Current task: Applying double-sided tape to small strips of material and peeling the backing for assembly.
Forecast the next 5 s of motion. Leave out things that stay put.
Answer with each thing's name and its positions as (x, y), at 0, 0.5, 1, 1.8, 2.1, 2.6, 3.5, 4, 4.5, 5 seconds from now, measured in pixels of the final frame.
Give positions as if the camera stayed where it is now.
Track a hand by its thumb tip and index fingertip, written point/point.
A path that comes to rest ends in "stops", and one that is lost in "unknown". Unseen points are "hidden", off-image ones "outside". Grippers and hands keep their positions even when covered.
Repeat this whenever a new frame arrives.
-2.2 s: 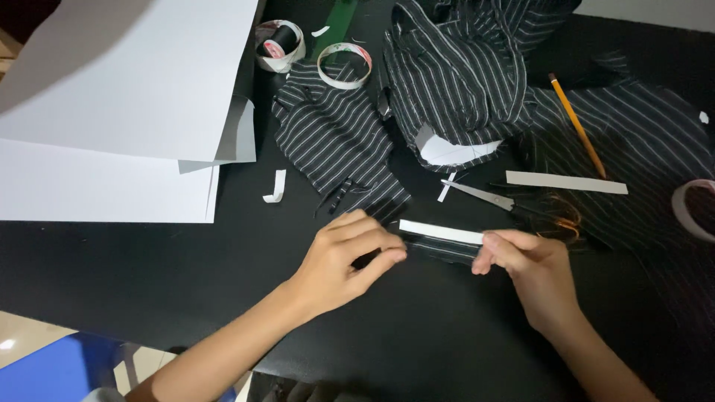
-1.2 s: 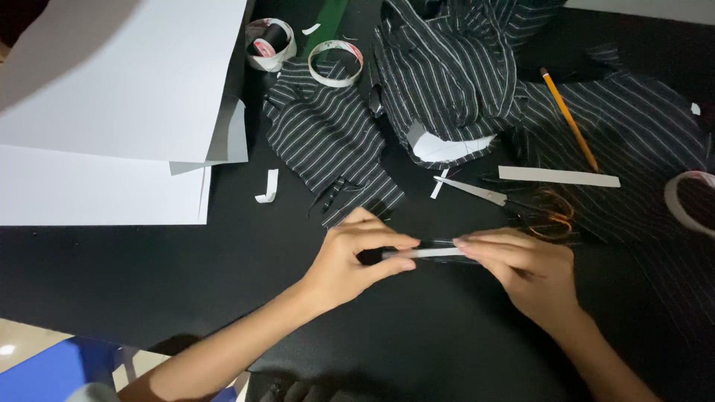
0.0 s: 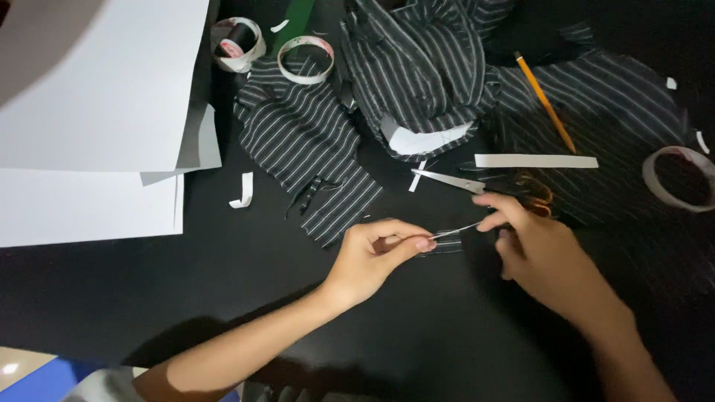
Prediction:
white paper strip: (440, 234) (439, 237) (439, 241) (439, 243) (440, 243) (442, 246) (405, 231) (414, 239) stops
left hand: (426, 245)/(433, 238) (424, 244)/(431, 239) (426, 248)/(435, 242) (426, 249)/(434, 243) (427, 248)/(435, 244) (430, 254)/(437, 243) (395, 240)/(397, 220) (405, 245)/(405, 231) stops
right hand: (504, 239)/(475, 202) (468, 253)/(466, 252) (457, 258)/(456, 256) (457, 270)/(454, 253) (469, 275)/(512, 277) (480, 268)/(473, 234) (465, 243)/(464, 245) (453, 255)/(455, 239) (459, 253)/(457, 235) (467, 253)/(467, 237)

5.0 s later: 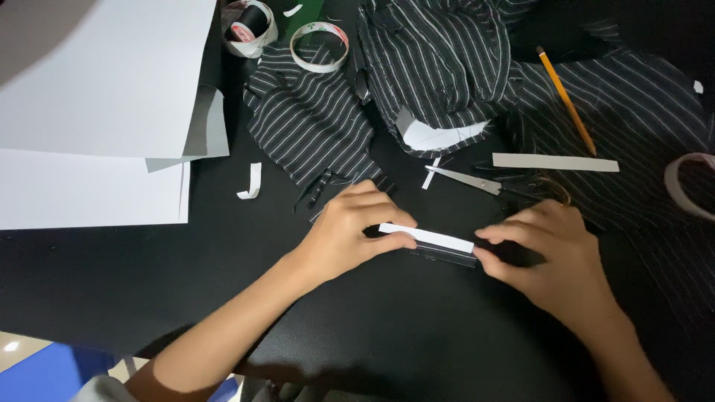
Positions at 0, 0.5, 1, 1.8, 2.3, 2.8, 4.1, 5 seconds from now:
left hand: (416, 244)/(416, 229) (422, 251)/(422, 236) (404, 238)/(407, 223) (393, 244)/(393, 231) (386, 248)/(395, 230) (386, 244)/(392, 233) (386, 252)/(391, 239) (381, 252)/(405, 244)
right hand: (480, 254)/(481, 238) (469, 254)/(469, 245) (472, 255)/(473, 243) (465, 261)/(465, 248) (468, 259)/(467, 247) (466, 258)/(464, 246) (469, 261)/(460, 242) (472, 261)/(451, 249)

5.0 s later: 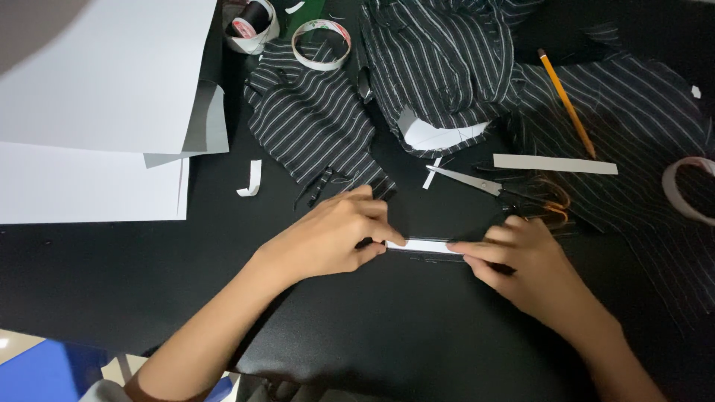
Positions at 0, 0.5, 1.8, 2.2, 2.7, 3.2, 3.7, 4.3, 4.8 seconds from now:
left hand: (382, 251)/(406, 244) (388, 256)/(400, 240) (407, 289)/(414, 238) (383, 260)/(388, 244) (406, 265)/(416, 241) (405, 273)/(424, 238) (399, 264)/(411, 246) (392, 255)/(390, 241) (403, 268)/(403, 252)
right hand: (472, 261)/(452, 249) (461, 263)/(446, 245) (476, 283)/(462, 247) (473, 258)/(468, 247) (450, 268)/(436, 247) (431, 274)/(426, 241) (448, 282)/(436, 255) (478, 267)/(478, 244) (429, 266)/(433, 260)

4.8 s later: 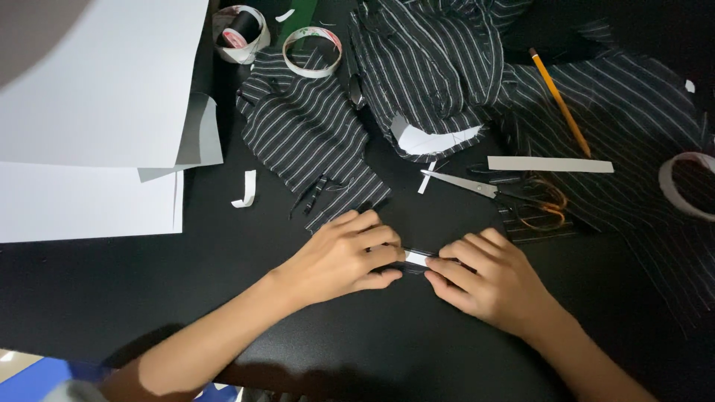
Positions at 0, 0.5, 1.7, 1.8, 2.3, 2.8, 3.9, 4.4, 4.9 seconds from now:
white paper strip: (416, 258) (410, 253) (410, 259) (413, 261) (413, 262) (416, 266) (423, 264) (396, 276) (408, 253)
narrow striped fabric strip: (414, 265) (413, 253) (412, 258) (413, 262) (413, 269) (416, 271) (422, 268) (395, 281) (410, 256)
double-sided tape roll: (690, 184) (690, 184) (690, 184) (690, 184) (690, 184) (690, 184) (690, 184) (690, 184) outside
left hand: (401, 272)/(400, 256) (403, 256)/(392, 250) (413, 277)/(405, 244) (403, 259)/(405, 242) (405, 263)/(409, 243) (409, 267)/(409, 259) (389, 256)/(418, 257) (347, 234)/(371, 265) (369, 239)/(404, 239)
right hand: (426, 270)/(430, 263) (426, 259)/(427, 255) (428, 267)/(424, 257) (427, 266)/(425, 250) (427, 268)/(422, 263) (435, 279)/(423, 264) (433, 281)/(428, 265) (581, 199)/(579, 188) outside

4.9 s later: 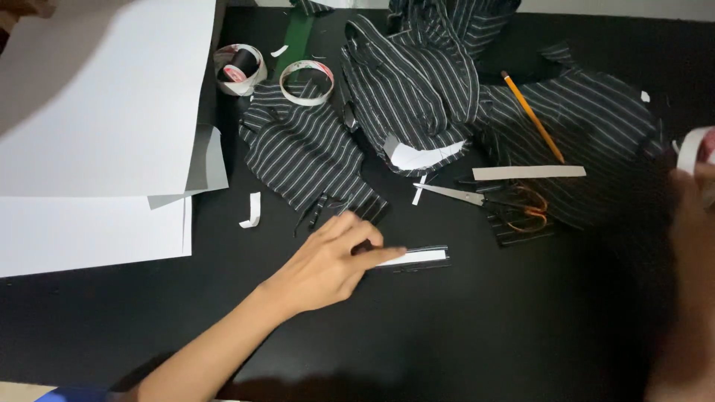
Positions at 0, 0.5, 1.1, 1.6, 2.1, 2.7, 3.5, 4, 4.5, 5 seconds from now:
double-sided tape roll: (700, 156) (474, 230) (455, 230) (457, 237) (465, 231) (473, 211) (455, 241) (605, 171) stops
piece of white double-sided tape: hidden hidden hidden hidden hidden (419, 251) (448, 286) (414, 204) (421, 229) (451, 205)
left hand: (371, 250)/(404, 247) (416, 271)/(428, 234) (430, 262)/(426, 225) (426, 265)/(422, 241) (423, 265)/(428, 245) (404, 255)/(400, 255) (425, 300)/(421, 298) (334, 205)/(390, 218) (360, 214)/(401, 231) (341, 198)/(365, 205)
right hand: (679, 172)/(680, 173) (443, 263)/(455, 255) (431, 266)/(441, 267) (429, 267)/(436, 266) (436, 260)/(444, 260) (454, 245)/(441, 233) (488, 268)/(473, 257) (585, 171)/(593, 149) (447, 232)/(447, 221) (479, 217)/(480, 218)

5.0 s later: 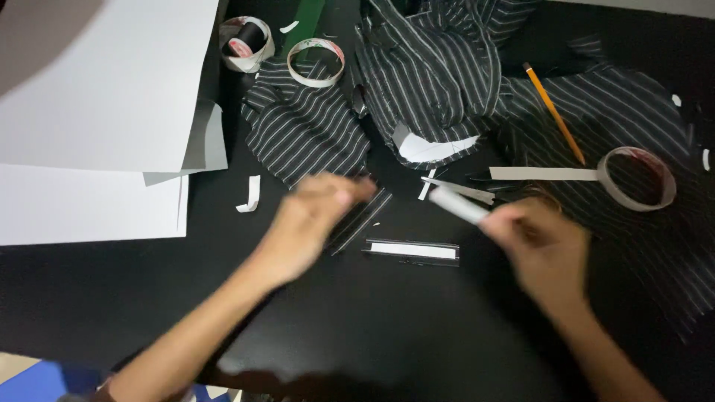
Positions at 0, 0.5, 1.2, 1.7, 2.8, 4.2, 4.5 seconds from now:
white paper strip: (412, 250) (391, 251) (380, 246) (384, 246) hidden hidden hidden
piece of white double-sided tape: (460, 205) (414, 248) (417, 245) (414, 248) (412, 248) (417, 249) (412, 259)
left hand: (344, 192)/(369, 200) (379, 262)/(367, 264) (375, 257)/(349, 270) (377, 255)/(355, 269) (386, 259)/(370, 259) (385, 242)/(370, 252) (402, 260)/(412, 235)
right hand: (489, 220)/(490, 221) (436, 246)/(434, 252) (440, 241)/(437, 246) (438, 247)/(436, 253) (436, 249)/(443, 252) (452, 264)/(451, 234) (426, 268)/(433, 258)

